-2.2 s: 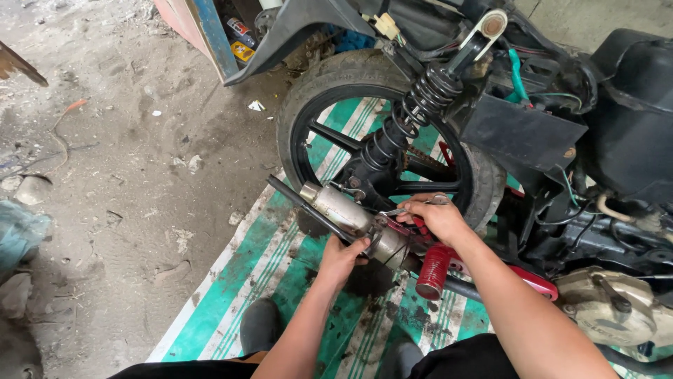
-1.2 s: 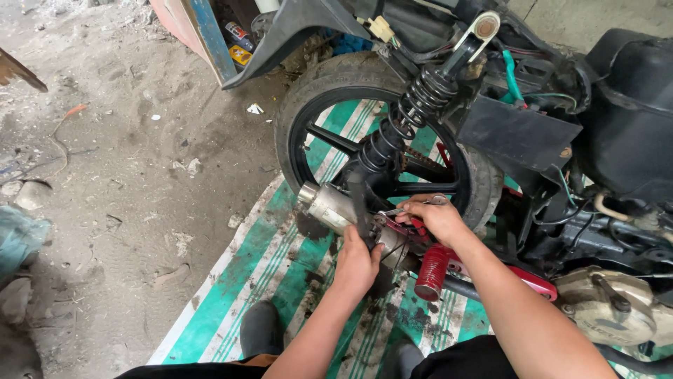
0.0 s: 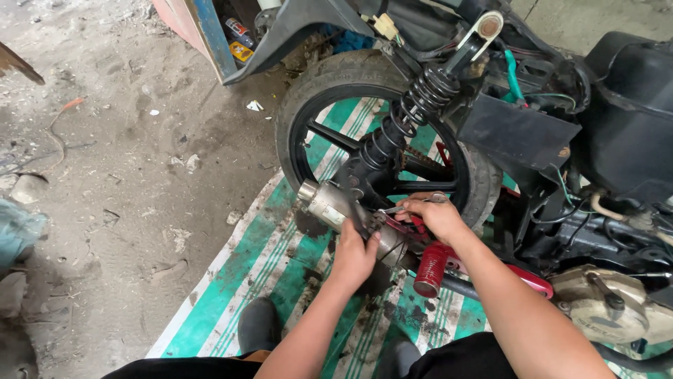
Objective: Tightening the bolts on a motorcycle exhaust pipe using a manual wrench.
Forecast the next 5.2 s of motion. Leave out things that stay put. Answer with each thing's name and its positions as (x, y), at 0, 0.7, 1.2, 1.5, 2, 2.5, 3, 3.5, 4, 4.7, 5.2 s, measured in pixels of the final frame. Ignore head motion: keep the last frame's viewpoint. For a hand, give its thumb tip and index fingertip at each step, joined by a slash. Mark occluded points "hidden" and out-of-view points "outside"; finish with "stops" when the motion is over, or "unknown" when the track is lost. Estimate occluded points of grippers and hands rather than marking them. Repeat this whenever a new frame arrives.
black long-handled ratchet wrench: (354, 213) (370, 204) (441, 248) (435, 249) (370, 208) (317, 211) (425, 258) (318, 208) (423, 251) (435, 277) (421, 272)
small silver spanner: (414, 204) (414, 204) (413, 206) (412, 206) (413, 206) (414, 207) (415, 205) (414, 205) (411, 204) (393, 207) (391, 194)
left hand: (376, 235)/(360, 228) (381, 235)/(367, 225) (388, 244)/(387, 234) (388, 248)/(385, 235) (380, 232)/(371, 232) (376, 234)/(356, 230) (381, 252)/(376, 236) (365, 225)/(354, 223) (384, 253)/(379, 238) (383, 252)/(382, 249) (380, 262)/(377, 247)
right hand: (404, 204)/(400, 204) (403, 205)/(399, 205) (403, 205)/(398, 205) (404, 205)/(398, 205) (404, 207)/(399, 206) (402, 206)/(398, 206) (403, 206)/(399, 206) (403, 206)/(399, 205) (399, 204)/(396, 208) (385, 206)/(386, 207) (378, 203)/(384, 212)

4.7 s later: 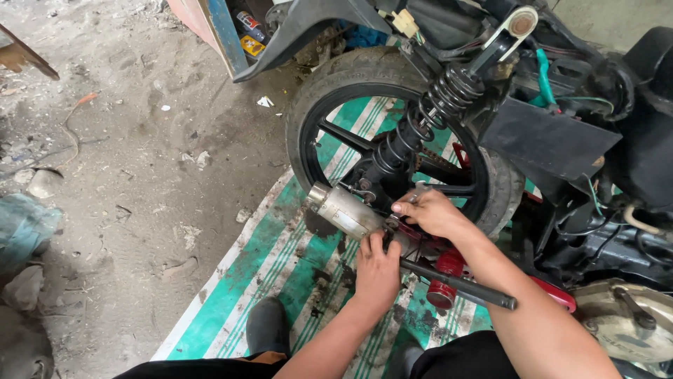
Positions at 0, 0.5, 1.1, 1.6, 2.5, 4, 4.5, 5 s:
black long-handled ratchet wrench: (450, 281) (435, 275) (376, 204) (422, 251) (346, 204) (400, 213) (330, 212) (328, 220)
small silver spanner: (406, 206) (404, 193) (407, 194) stops
left hand: (395, 254)/(394, 251) (393, 264)/(389, 248) (392, 242)/(380, 237) (394, 257)/(387, 245) (382, 237)/(376, 237) (392, 255)/(377, 233) (377, 238)/(363, 229) (369, 229)/(354, 234)

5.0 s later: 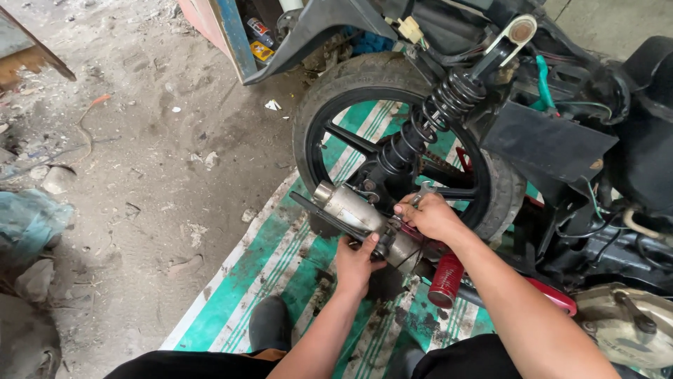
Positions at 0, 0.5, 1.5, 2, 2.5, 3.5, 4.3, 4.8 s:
black long-handled ratchet wrench: (334, 222) (347, 200) (395, 214) (336, 213) (377, 205) (336, 213) (336, 223) (349, 202)
left hand: (374, 232)/(359, 237) (391, 246)/(365, 232) (399, 253)/(382, 228) (382, 234)/(365, 234) (394, 247)/(376, 228) (387, 237)/(370, 228) (385, 235)/(367, 228) (391, 238)/(372, 223)

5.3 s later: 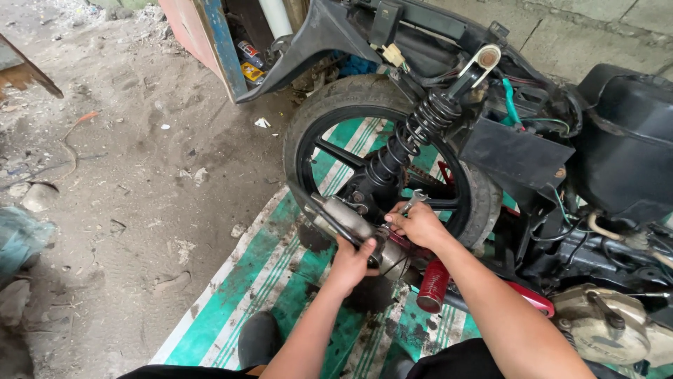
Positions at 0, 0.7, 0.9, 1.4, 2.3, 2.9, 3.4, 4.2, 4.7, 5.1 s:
black long-handled ratchet wrench: (332, 223) (398, 242) (329, 225) (411, 252) (343, 212) (395, 226) (411, 229) (364, 224) (430, 254) (376, 231)
left hand: (371, 238)/(347, 233) (388, 258)/(372, 243) (373, 241)/(356, 238) (389, 261)/(377, 246) (381, 247)/(361, 236) (389, 257)/(374, 244) (393, 258)/(381, 243) (385, 249)/(368, 239) (390, 266)/(387, 252) (388, 261)/(370, 247)

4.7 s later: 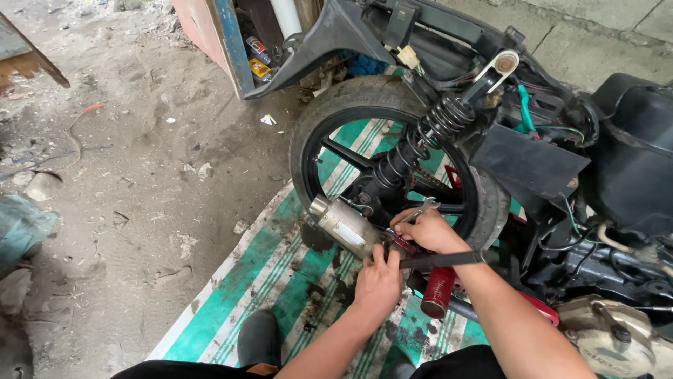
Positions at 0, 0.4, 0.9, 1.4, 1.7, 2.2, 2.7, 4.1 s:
black long-handled ratchet wrench: (436, 260) (383, 234) (327, 227) (332, 225) (327, 227) (329, 228) (332, 231) (372, 219)
left hand: (395, 269)/(392, 256) (394, 264)/(376, 249) (370, 251)/(358, 247) (373, 250)/(357, 240) (369, 249)/(356, 242) (366, 244)/(357, 243) (367, 245)/(355, 248) (387, 250)/(376, 245)

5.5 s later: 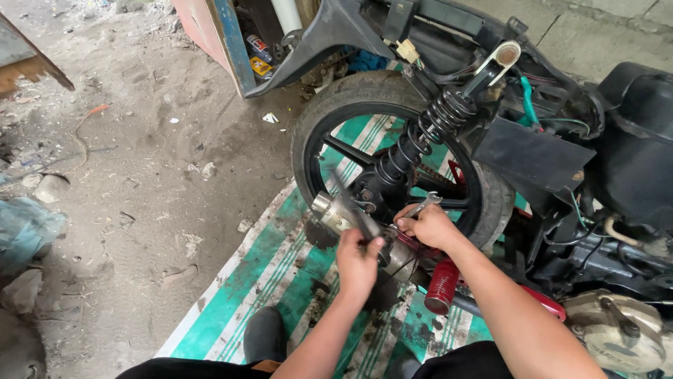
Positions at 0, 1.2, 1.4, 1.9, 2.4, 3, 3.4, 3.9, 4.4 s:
black long-handled ratchet wrench: (356, 215) (342, 214) (344, 215) (436, 259) (339, 218) (454, 286) (386, 243) (331, 219) (331, 223)
left hand: (383, 241)/(371, 235) (371, 237)/(363, 232) (373, 239)/(366, 232) (402, 264)/(405, 250) (368, 234)/(362, 233) (405, 269)/(411, 259) (395, 262)/(392, 251) (356, 234)/(350, 228) (354, 232)/(352, 229)

